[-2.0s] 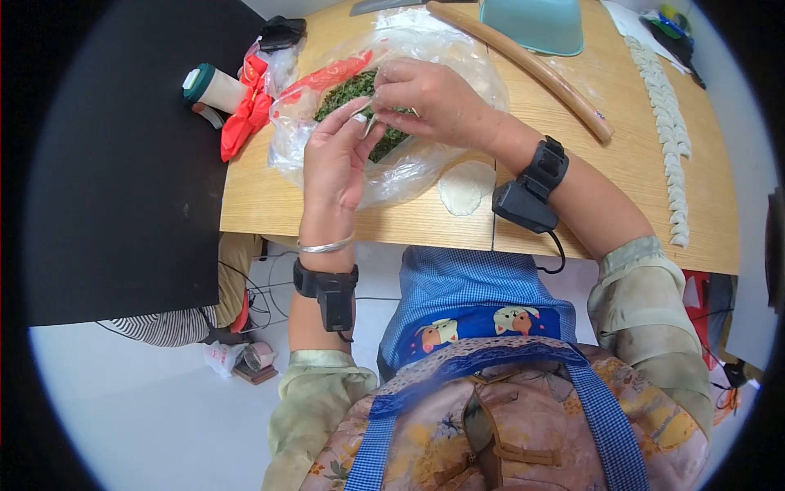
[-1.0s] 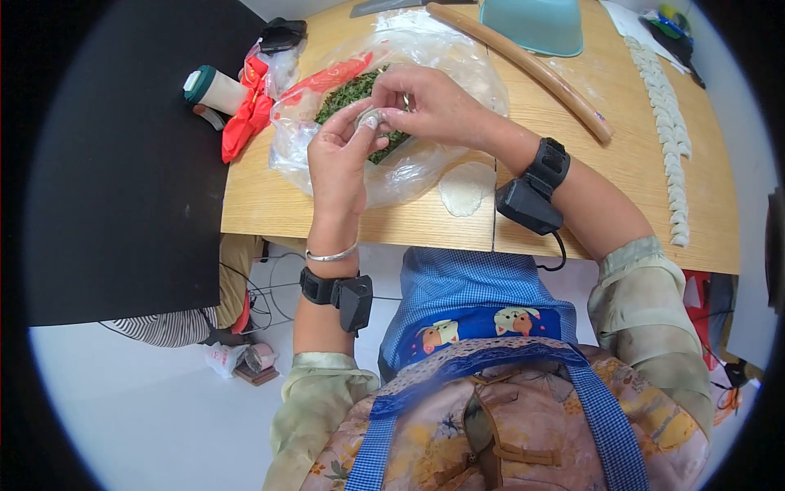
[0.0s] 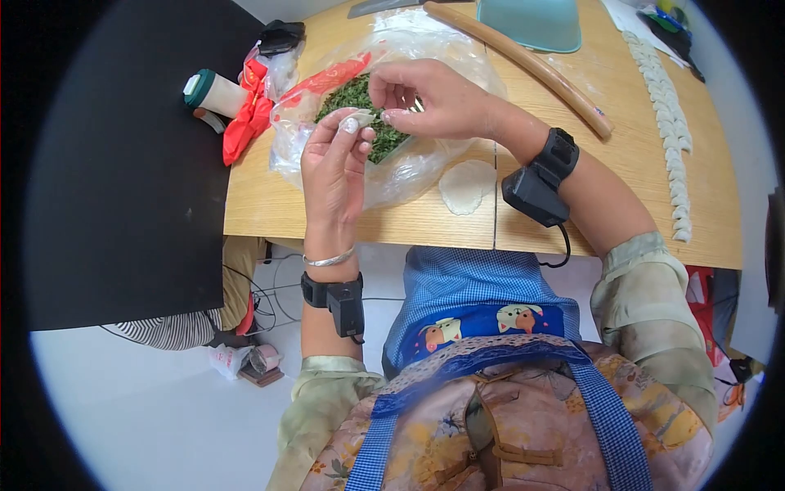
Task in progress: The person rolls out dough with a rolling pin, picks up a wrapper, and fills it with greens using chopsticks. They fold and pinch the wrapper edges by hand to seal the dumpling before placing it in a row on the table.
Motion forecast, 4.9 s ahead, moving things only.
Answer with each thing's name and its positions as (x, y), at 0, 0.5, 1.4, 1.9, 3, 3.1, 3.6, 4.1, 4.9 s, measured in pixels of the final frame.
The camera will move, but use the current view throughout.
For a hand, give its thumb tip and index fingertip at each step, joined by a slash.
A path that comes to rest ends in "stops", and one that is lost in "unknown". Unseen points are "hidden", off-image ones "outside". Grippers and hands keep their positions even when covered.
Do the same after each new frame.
filled white dumpling: (361, 119) (362, 121) (360, 123) (362, 127) stops
left hand: (350, 121)/(350, 108) (351, 122)/(350, 107) (352, 123)/(348, 110) (354, 129)/(352, 113) (361, 133)/(354, 115) (359, 134)/(352, 116) (368, 139)/(350, 117) (364, 140)/(357, 126) (365, 140)/(343, 119)
right hand: (391, 119)/(385, 107) (386, 123)/(375, 111) (377, 128)/(383, 117) (378, 135)/(393, 122) (376, 132)/(381, 124) (379, 134)/(388, 124) (375, 127)/(381, 122) (377, 134)/(390, 120) (378, 134)/(384, 119)

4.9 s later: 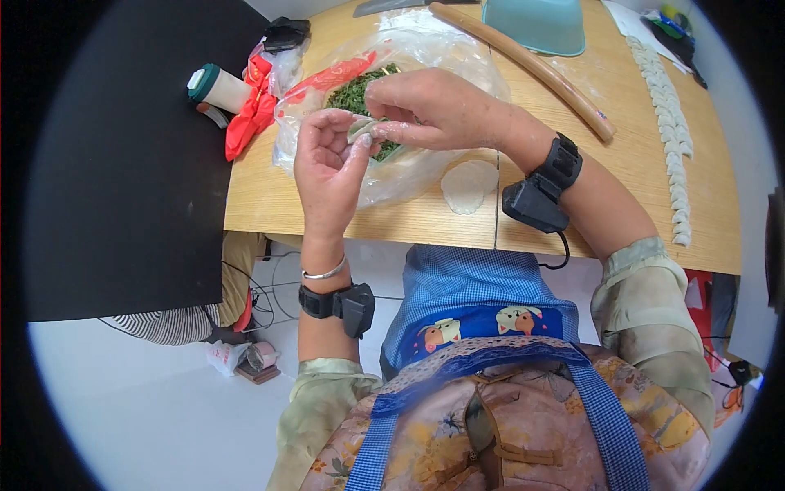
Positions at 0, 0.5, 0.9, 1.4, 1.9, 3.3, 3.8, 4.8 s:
filled white dumpling: (363, 129) (367, 126) (375, 125) (382, 107) (381, 113) (388, 129) (394, 134) (386, 154)
left hand: (369, 137)/(348, 115) (368, 131)/(351, 113) (371, 133)/(362, 124) (374, 128)/(368, 125) (374, 133)/(368, 139) (378, 139)/(372, 141) (384, 143)/(373, 147) (344, 124)/(361, 151)
right hand: (382, 132)/(389, 117) (378, 123)/(384, 110) (375, 124)/(381, 112) (382, 110)/(379, 102) (382, 117)/(381, 109) (397, 132)/(387, 122) (402, 137)/(389, 126) (378, 152)/(381, 153)

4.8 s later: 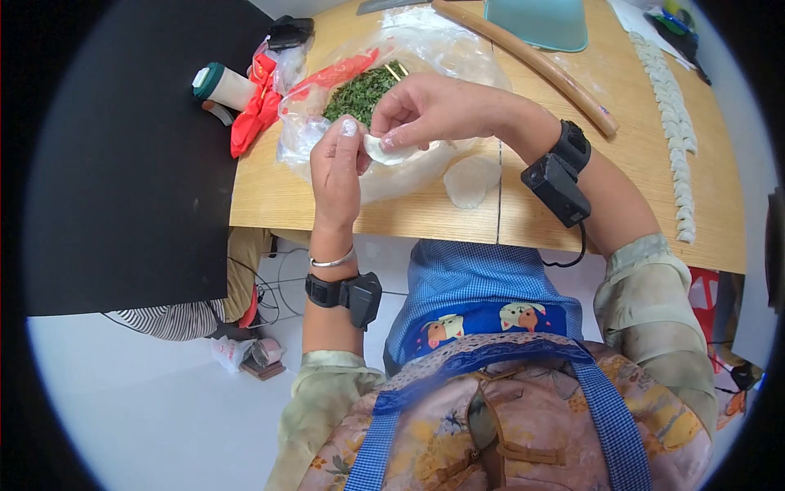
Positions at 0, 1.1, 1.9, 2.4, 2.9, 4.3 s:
filled white dumpling: (388, 149) (385, 139) (376, 122) (376, 114) (372, 111) (362, 110)
left hand: (346, 119)/(363, 146) (354, 123)/(363, 146) (363, 127)/(374, 142) (364, 125)/(371, 139) (346, 125)/(360, 137) (360, 126)/(342, 104)
right hand: (380, 147)/(382, 148) (371, 136)/(378, 135) (373, 126)/(374, 120) (367, 116)/(372, 114) (373, 123)/(359, 105) (373, 117)/(365, 97)

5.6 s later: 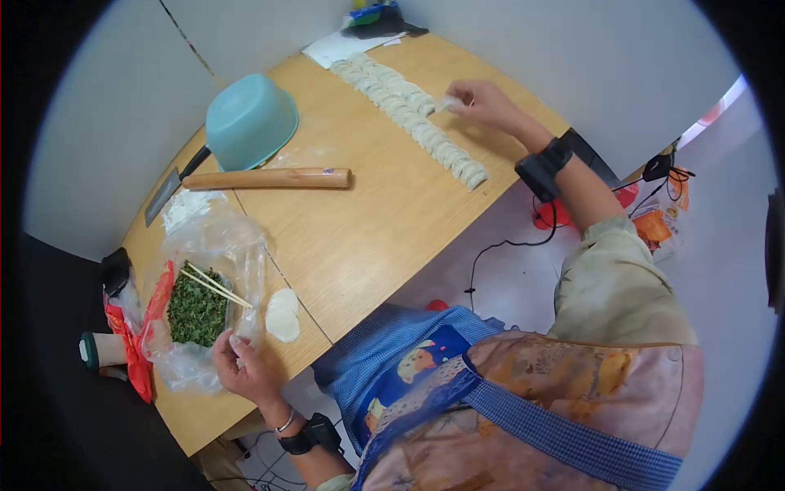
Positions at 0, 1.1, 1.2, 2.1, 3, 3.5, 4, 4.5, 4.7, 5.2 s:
filled white dumpling: (449, 103) (438, 112) (439, 112) (434, 113) stops
left hand: (233, 339)/(230, 330) (233, 337)/(230, 328) (232, 336)/(230, 329) (234, 337)/(232, 329) (236, 335)/(233, 329) (239, 338)/(232, 332) (269, 324)/(250, 311) (272, 319)/(257, 305) (275, 320)/(263, 311) (276, 322)/(262, 315)
right hand: (446, 104)/(447, 97) (441, 115)/(442, 105) (442, 115)/(444, 106) (442, 113)/(447, 109) (424, 146)/(426, 144) (197, 343)/(196, 335) (222, 293)/(224, 287) stops

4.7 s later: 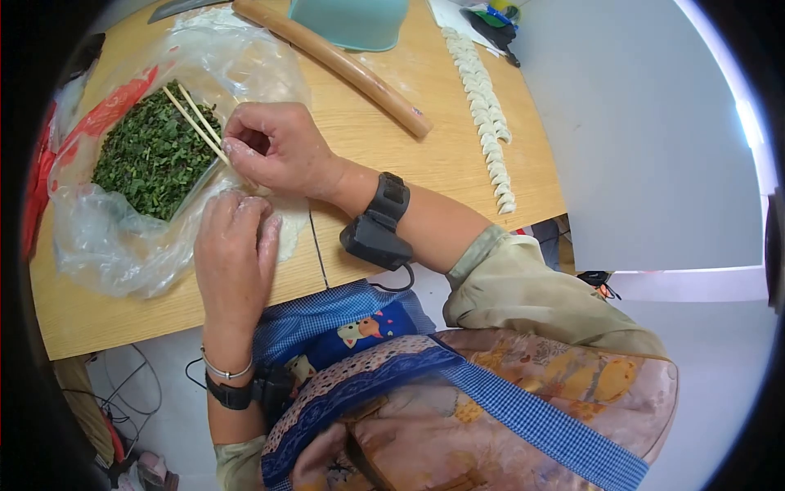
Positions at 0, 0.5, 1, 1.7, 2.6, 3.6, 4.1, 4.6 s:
round white dough wrapper: (285, 234) (285, 234) (285, 234) (274, 232) (263, 226) (107, 219) (120, 213) (127, 219)
pair of wooden chopsticks: (202, 126) (202, 126) (202, 126) (202, 126) (208, 141) (231, 108) (258, 78) (250, 90)
left hand: (273, 227)/(265, 206) (277, 232)/(267, 212) (263, 241)/(249, 214) (267, 246)/(256, 238) (251, 227)/(240, 217) (79, 259)/(92, 198) (93, 248)/(106, 193) (99, 250)/(112, 197)
right hand: (229, 148)/(235, 146) (227, 148)/(232, 145) (227, 140)/(231, 139) (226, 145)/(226, 139) (224, 152)/(226, 147) (237, 123)/(235, 112) (314, 32)/(284, 43) (289, 48)/(268, 61)

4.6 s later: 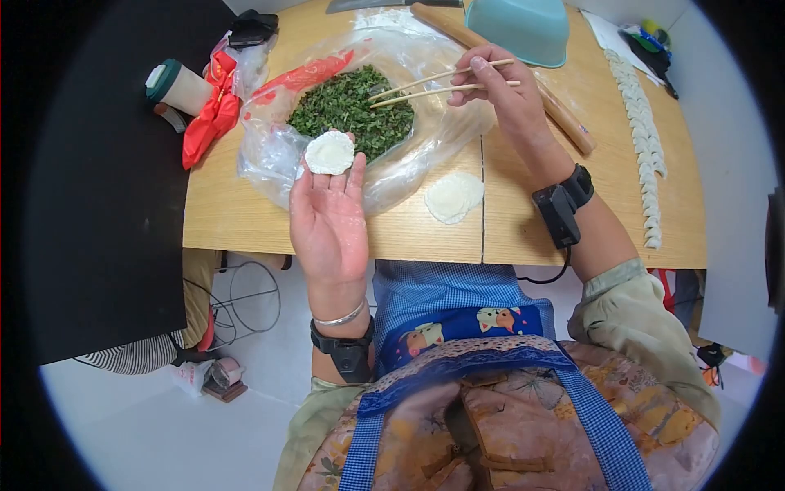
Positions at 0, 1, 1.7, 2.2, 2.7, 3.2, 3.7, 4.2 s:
round white dough wrapper: (330, 153) (342, 133) (343, 135) (354, 135) (348, 130) (347, 131) (346, 131) (329, 132)
pair of wooden chopsticks: (444, 85) (439, 82) (466, 72) (439, 81) (435, 93) (435, 93) (435, 90) (466, 78)
left hand: (300, 167)/(316, 136) (305, 135)/(336, 119) (307, 138)/(336, 122) (318, 135)/(345, 119) (331, 135)/(339, 119) (322, 133)/(338, 117) (318, 134)/(335, 116) (300, 140)/(315, 120)
right hand: (476, 58)/(459, 65) (488, 48)/(469, 55) (502, 43)/(481, 52) (496, 45)/(472, 54) (478, 54)/(457, 66) (477, 54)/(454, 64) (481, 53)/(459, 63) (511, 37)/(485, 51)

